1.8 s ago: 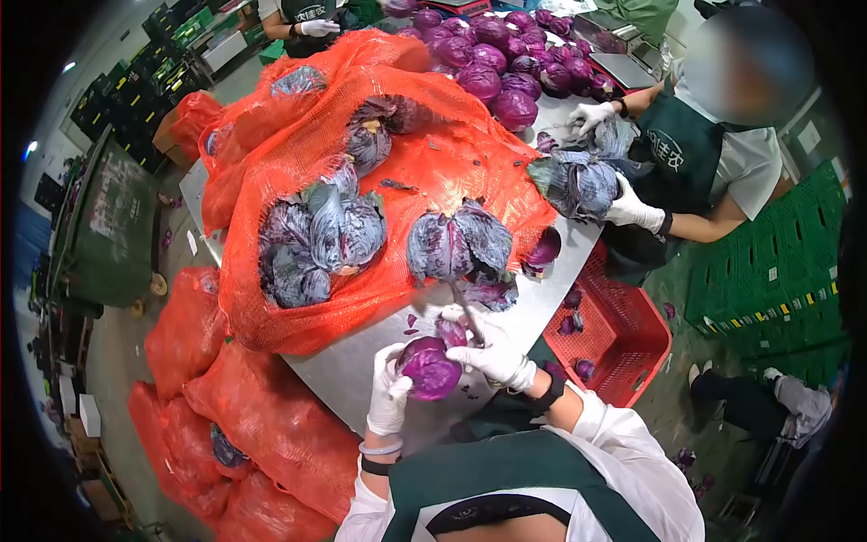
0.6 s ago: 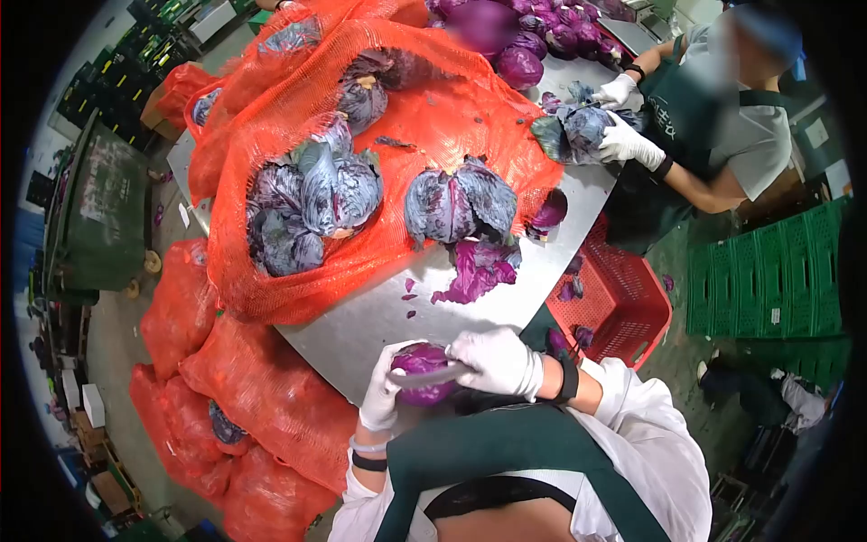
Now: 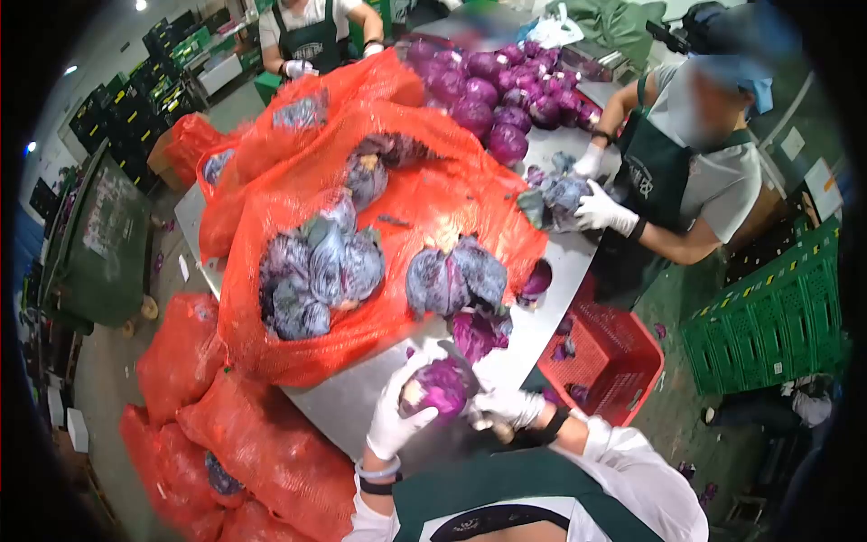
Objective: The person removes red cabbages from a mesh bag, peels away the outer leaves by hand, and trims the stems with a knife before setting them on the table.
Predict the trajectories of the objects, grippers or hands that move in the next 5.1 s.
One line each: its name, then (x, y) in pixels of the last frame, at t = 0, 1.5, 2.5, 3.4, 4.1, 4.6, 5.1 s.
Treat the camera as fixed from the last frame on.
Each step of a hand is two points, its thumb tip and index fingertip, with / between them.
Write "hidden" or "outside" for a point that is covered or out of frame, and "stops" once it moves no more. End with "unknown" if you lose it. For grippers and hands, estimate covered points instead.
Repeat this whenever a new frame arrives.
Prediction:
large red cabbage: (455, 279) (455, 279) (436, 304) (472, 388) (515, 384) (461, 375) (454, 368)
knife: (485, 413) (519, 302) (488, 270) hidden (548, 367) (495, 385) (476, 369)
grey-green outer leaves: hidden hidden hidden (561, 325) (586, 384) stops
left hand: (435, 413)/(413, 363) (481, 352)/(453, 329) (420, 336)/(418, 321) (470, 414)/(431, 366) (509, 414)/(480, 358) (480, 405)/(432, 365) (470, 393)/(425, 350)
right hand: (469, 398)/(452, 382) (510, 290)/(531, 254) (480, 307)/(475, 267) (587, 344)/(602, 331) (538, 387)/(534, 374) (503, 401)/(502, 386) (485, 386)/(485, 383)

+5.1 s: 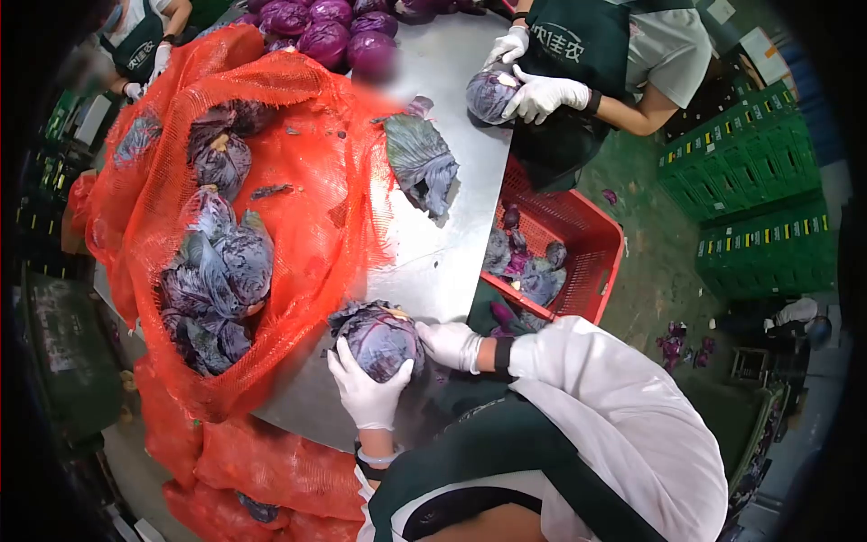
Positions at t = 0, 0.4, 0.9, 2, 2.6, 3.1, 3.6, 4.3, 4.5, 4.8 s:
large red cabbage: (379, 343) (372, 357) (382, 352) (388, 342) (367, 369) (362, 365) (388, 348) (381, 369) (378, 364) (389, 366)
knife: (410, 324) (391, 324) hidden hidden hidden (386, 328) (381, 311) (375, 286) (379, 281) (385, 274)
cabbage stem end with leaves: hidden hidden (441, 234) (462, 248) (533, 181) hidden hidden hidden hidden hidden
left hand: (408, 362)/(340, 335) (395, 384)/(329, 358) (384, 363)/(338, 340) (394, 345)/(347, 331) (385, 397)/(325, 384) (371, 390)/(317, 362) (411, 366)/(346, 343) (400, 389)/(332, 366) (401, 379)/(341, 360) (410, 389)/(356, 363)
right hand: (426, 341)/(427, 335) (411, 345)/(401, 322) (494, 265)/(496, 240) (399, 297)/(403, 286) (518, 224)/(523, 211) (389, 366)/(379, 341) (409, 354)/(391, 313) (397, 319)/(387, 276) (391, 351)/(379, 322) (391, 283)/(397, 277)

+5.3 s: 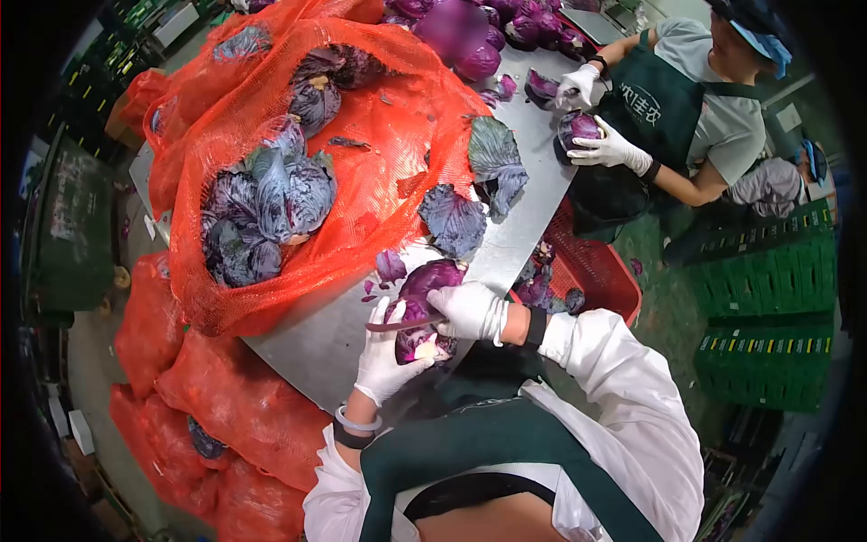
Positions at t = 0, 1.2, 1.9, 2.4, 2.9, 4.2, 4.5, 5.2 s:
large red cabbage: (423, 332) (389, 340) (390, 337) (394, 345) (412, 347) (387, 372) (362, 383) (366, 379)
knife: (406, 324) (428, 305) (440, 274) (402, 318) (396, 321) hidden (406, 283) hidden
left hand: (431, 364)/(399, 303) (395, 360)/(349, 321) (389, 344)/(350, 331) (398, 364)/(364, 324) (415, 367)/(400, 311) (408, 397)/(365, 371) (372, 401)/(338, 366) (400, 400)/(353, 362)
right hand: (437, 327)/(440, 304) (430, 320)/(427, 297) (441, 293)/(439, 290) (413, 346)/(426, 314) (422, 347)/(423, 307) (383, 365)/(387, 322) (401, 309)/(403, 292) (369, 373)/(370, 346)

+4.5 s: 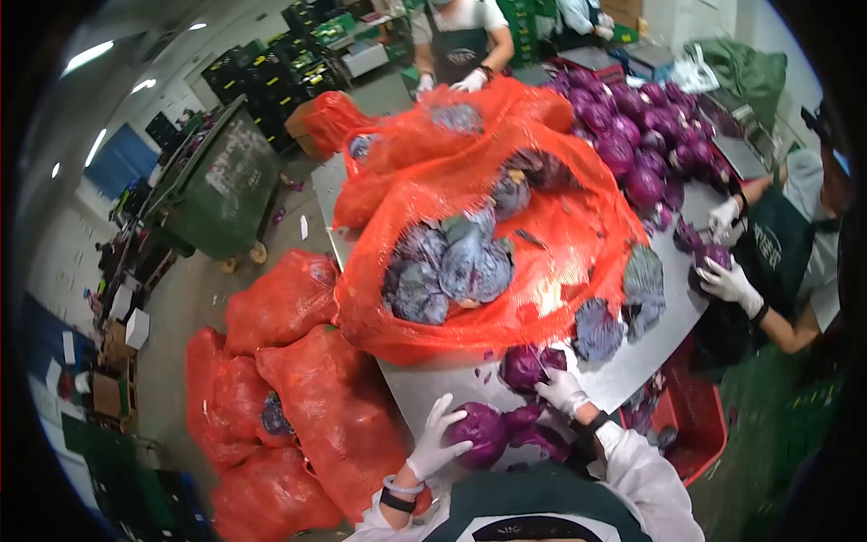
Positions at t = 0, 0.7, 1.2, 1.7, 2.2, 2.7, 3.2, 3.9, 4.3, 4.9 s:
large red cabbage: (475, 435) (482, 433) (476, 434) (455, 424) (440, 396) (536, 404) (537, 409) (519, 411) (511, 413) (501, 406)
knife: (543, 370) hidden hidden (551, 373) (558, 378) (565, 383) (570, 380) (576, 376) (557, 378) (525, 382)
ragged purple cabbage leaf: (538, 434) hidden hidden (538, 411) (595, 385) (654, 394) hidden hidden hidden hidden
left hand: (476, 452)/(464, 414) (500, 460)/(479, 415) (489, 463)/(469, 419) (457, 456)/(433, 404) (422, 397)/(421, 377) (533, 415)/(514, 379) (531, 428)/(519, 375) (504, 430)/(499, 383) (508, 414)/(491, 386) (480, 393)/(485, 378)
right hand: (532, 389)/(538, 377) (489, 428)/(500, 408) (487, 428)/(501, 405) (536, 384)/(544, 366) (559, 388)/(559, 390) (558, 411)/(568, 380) (573, 353)/(580, 345) (573, 358)/(566, 365) (538, 375)/(540, 379) (522, 417)/(525, 387)

